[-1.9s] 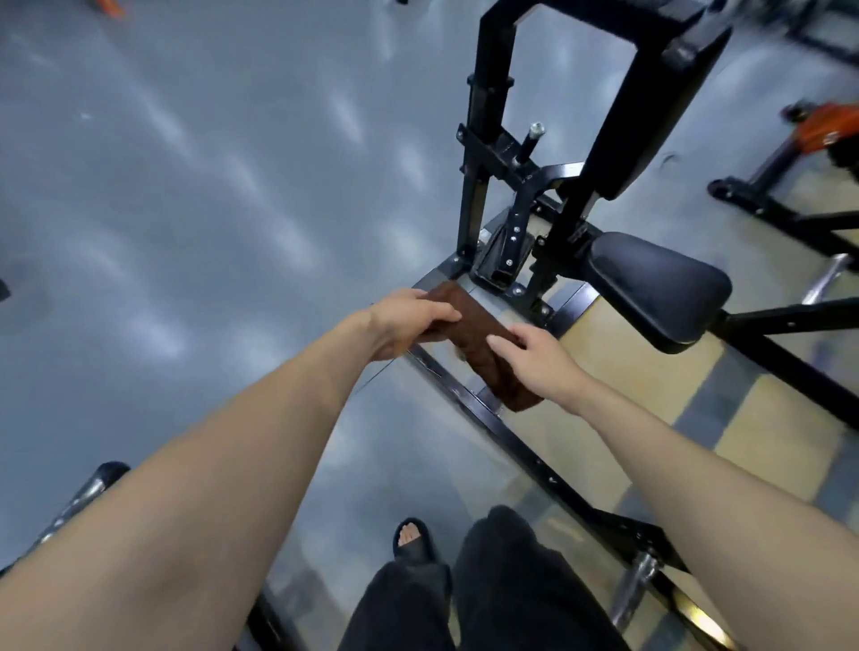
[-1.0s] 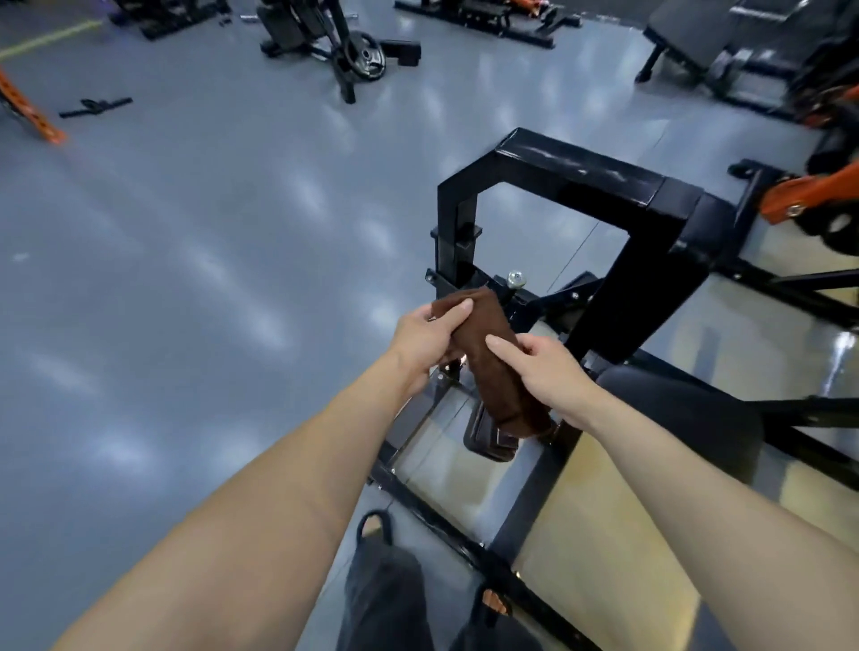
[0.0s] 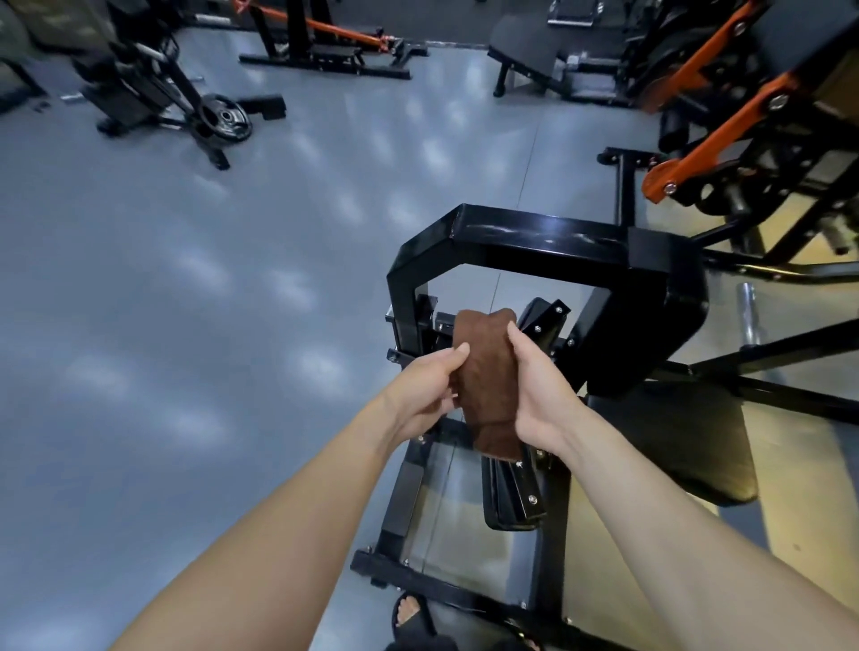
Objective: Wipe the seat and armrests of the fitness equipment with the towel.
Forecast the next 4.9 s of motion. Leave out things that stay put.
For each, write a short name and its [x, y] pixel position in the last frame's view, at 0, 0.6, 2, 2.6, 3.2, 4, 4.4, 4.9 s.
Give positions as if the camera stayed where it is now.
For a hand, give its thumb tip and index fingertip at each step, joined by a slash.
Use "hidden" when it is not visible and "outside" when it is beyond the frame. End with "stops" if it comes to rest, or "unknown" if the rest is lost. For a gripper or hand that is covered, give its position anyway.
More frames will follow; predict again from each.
brown towel: [489, 383] [549, 334] [570, 219] [520, 206] [558, 214] [574, 218] [577, 220] [553, 211]
left hand: [470, 349]/[489, 361] [455, 314]/[453, 310] [475, 257]/[461, 215] stops
right hand: [509, 324]/[467, 344] [585, 281]/[554, 281] [571, 224]/[595, 213] [517, 215]/[539, 202] [559, 216]/[584, 207] [575, 220]/[599, 211] [575, 224]/[605, 210] [552, 216]/[579, 203]

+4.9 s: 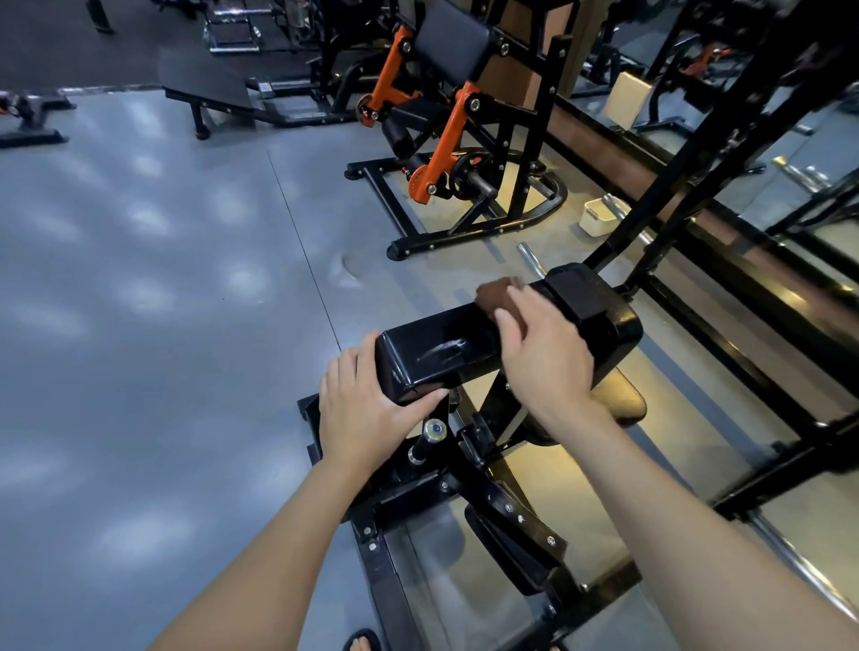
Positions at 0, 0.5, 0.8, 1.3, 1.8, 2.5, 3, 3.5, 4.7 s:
brown towel: [495, 298] [505, 316] [486, 308] [482, 320] [487, 304] [462, 310] [401, 331] [429, 339] [439, 322]
left hand: [443, 387]/[375, 335] [442, 387]/[378, 334] [441, 386]/[378, 334] [442, 387]/[378, 337] [442, 387]/[378, 336] [440, 384]/[374, 336] [435, 385]/[375, 342] [403, 415]/[352, 395] [401, 412]/[354, 386]
right hand: [504, 307]/[513, 279] [520, 330]/[518, 297] [501, 316]/[499, 286] [497, 330]/[498, 298] [499, 312]/[504, 287] [478, 317]/[480, 292] [417, 343]/[414, 309] [446, 354]/[440, 319] [454, 332]/[458, 300]

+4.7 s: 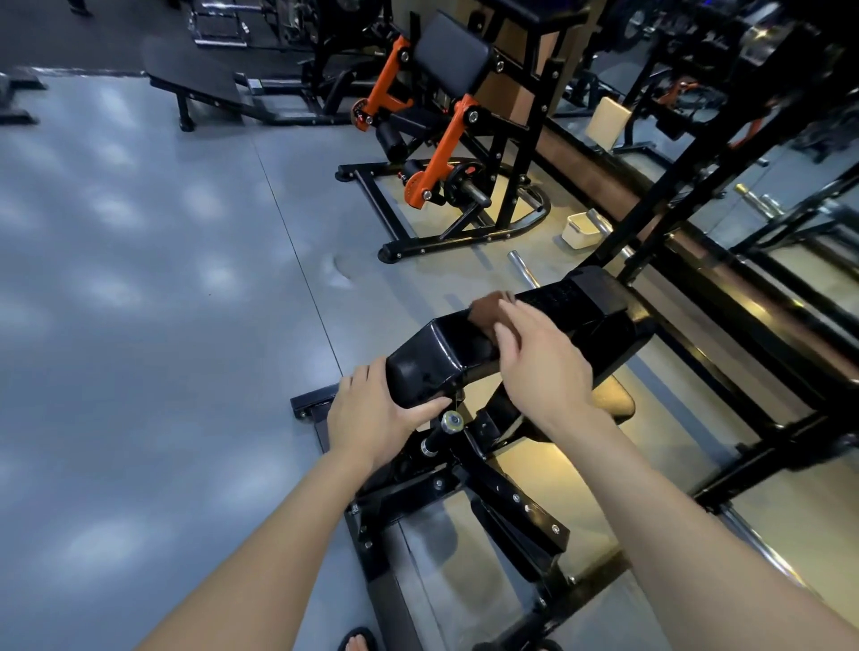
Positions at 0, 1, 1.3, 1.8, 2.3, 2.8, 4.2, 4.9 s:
brown towel: [487, 313] [475, 334] [511, 306] [541, 317] [570, 302] [552, 287] [406, 376] [369, 389]
left hand: [449, 397]/[395, 373] [456, 396]/[390, 360] [511, 356]/[442, 300] [478, 340]/[441, 311] [460, 338]/[437, 316] [467, 340]/[433, 312] [416, 443]/[367, 369] [403, 444]/[371, 394]
right hand: [504, 322]/[503, 293] [495, 352]/[486, 314] [522, 324]/[520, 295] [559, 337]/[547, 306] [586, 311]/[578, 286] [569, 295]/[563, 271] [425, 399]/[412, 369] [399, 421]/[380, 381]

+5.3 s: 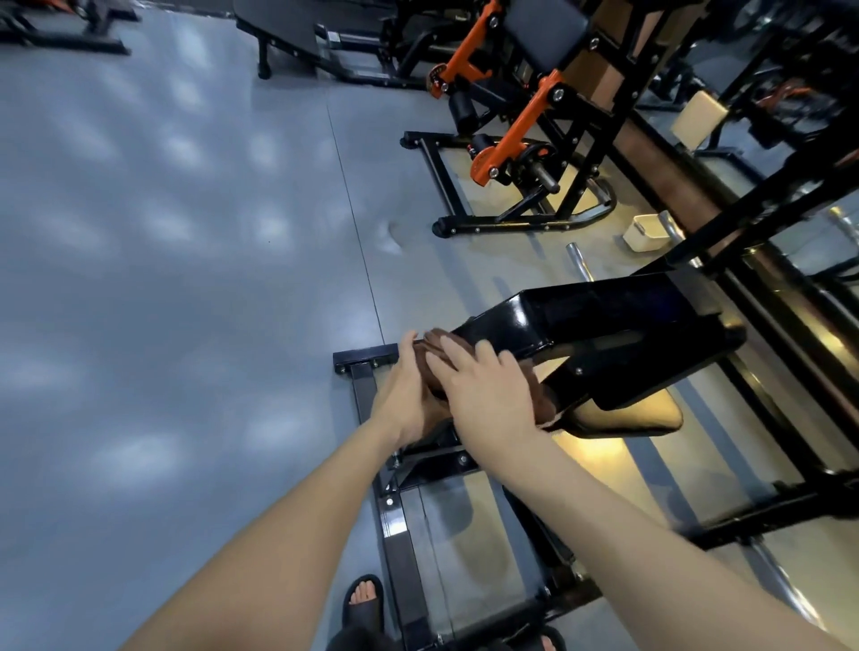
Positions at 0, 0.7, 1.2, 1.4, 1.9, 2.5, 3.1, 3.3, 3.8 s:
brown towel: [432, 356] [543, 307] [622, 368] [625, 380] [602, 319] [617, 310] [653, 276] [564, 281] [588, 282]
left hand: [449, 397]/[422, 334] [468, 403]/[437, 347] [479, 354]/[465, 309] [540, 282]/[556, 288] [573, 266]/[556, 273] [581, 327]/[539, 296] [548, 360]/[498, 322] [545, 361]/[499, 321] [546, 361]/[504, 314]
right hand: [452, 387]/[432, 346] [560, 326]/[562, 290] [635, 313]/[627, 297] [632, 323]/[606, 345] [647, 331]/[627, 332] [639, 259]/[648, 243] [658, 293]/[657, 276] [573, 310]/[573, 286] [606, 305]/[595, 282]

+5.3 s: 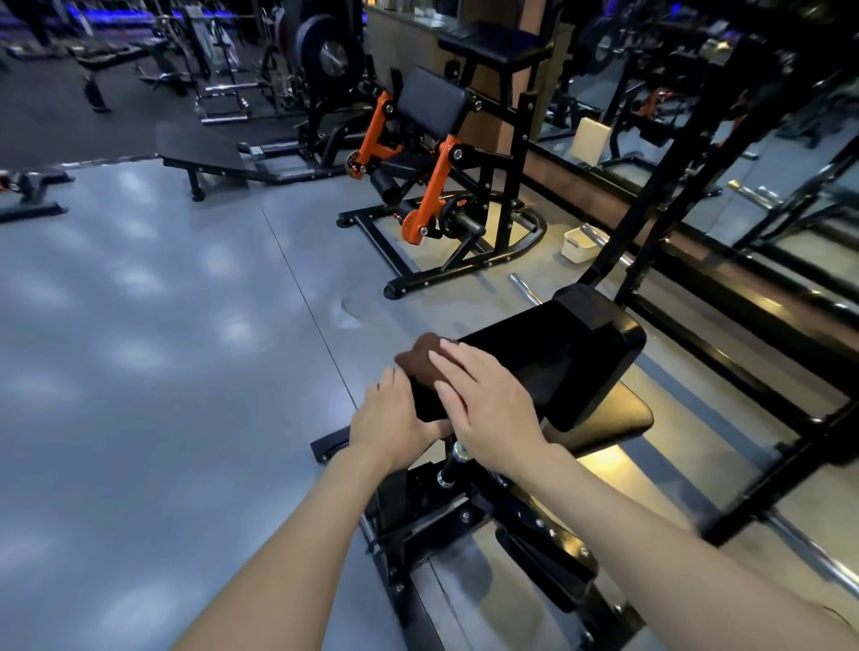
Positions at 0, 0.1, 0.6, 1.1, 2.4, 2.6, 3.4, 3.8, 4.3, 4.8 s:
brown towel: [421, 360] [431, 353] [400, 377] [393, 375] [438, 348] [497, 321] [612, 501] [599, 583] [574, 599] [565, 604]
left hand: [462, 416]/[416, 378] [460, 428]/[409, 367] [405, 475]/[377, 430] [405, 477]/[369, 430] [413, 473]/[369, 430] [436, 464]/[366, 407] [618, 523]/[597, 513] [593, 566]/[589, 566] [543, 557]/[551, 574] [547, 558]/[555, 567]
right hand: [444, 381]/[440, 354] [457, 371]/[450, 345] [413, 406]/[411, 370] [405, 404]/[404, 365] [447, 359]/[449, 334] [518, 331]/[509, 309] [615, 459]/[586, 468] [622, 546]/[592, 526] [573, 562]/[570, 548] [567, 571]/[562, 564]

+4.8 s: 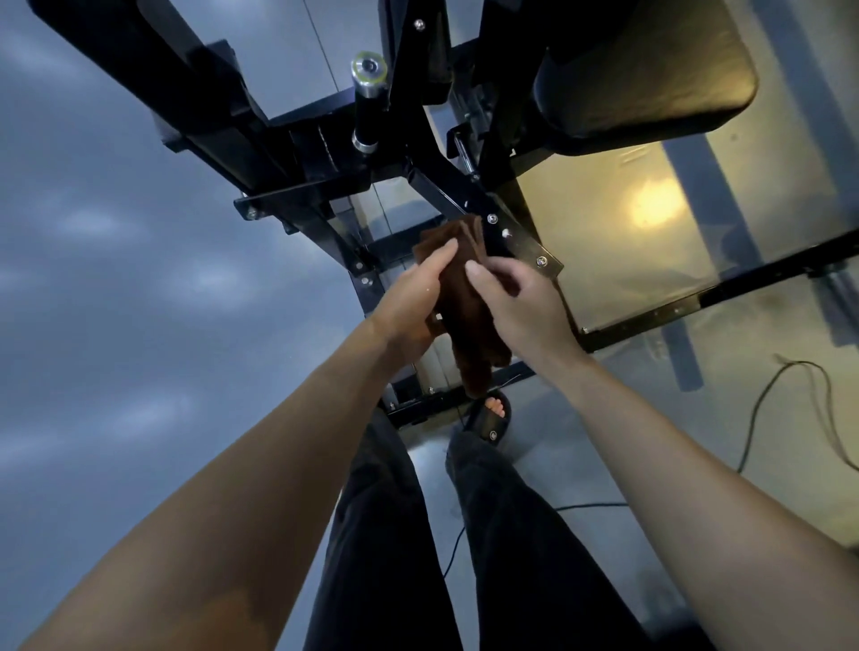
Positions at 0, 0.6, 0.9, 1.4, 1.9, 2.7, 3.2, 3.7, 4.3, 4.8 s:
brown towel: [464, 302] [452, 296] [453, 299] [515, 240] [557, 231] [513, 243] [534, 239] [493, 207] [487, 216] [483, 214]
left hand: [455, 246]/[472, 263] [462, 270]/[469, 288] [447, 256]/[467, 268] [389, 180]/[324, 112] [396, 165]/[346, 117] [397, 166]/[349, 122] [401, 164]/[358, 123] [402, 161]/[350, 121] [401, 159]/[363, 126] [400, 160]/[345, 112]
right hand: [474, 264]/[479, 258] [450, 301]/[466, 281] [446, 276]/[455, 250] [518, 235]/[532, 219] [552, 242]/[586, 229] [509, 271]/[523, 236] [528, 255]/[546, 229] [490, 227]/[505, 198] [485, 255]/[495, 211] [480, 252]/[495, 207]

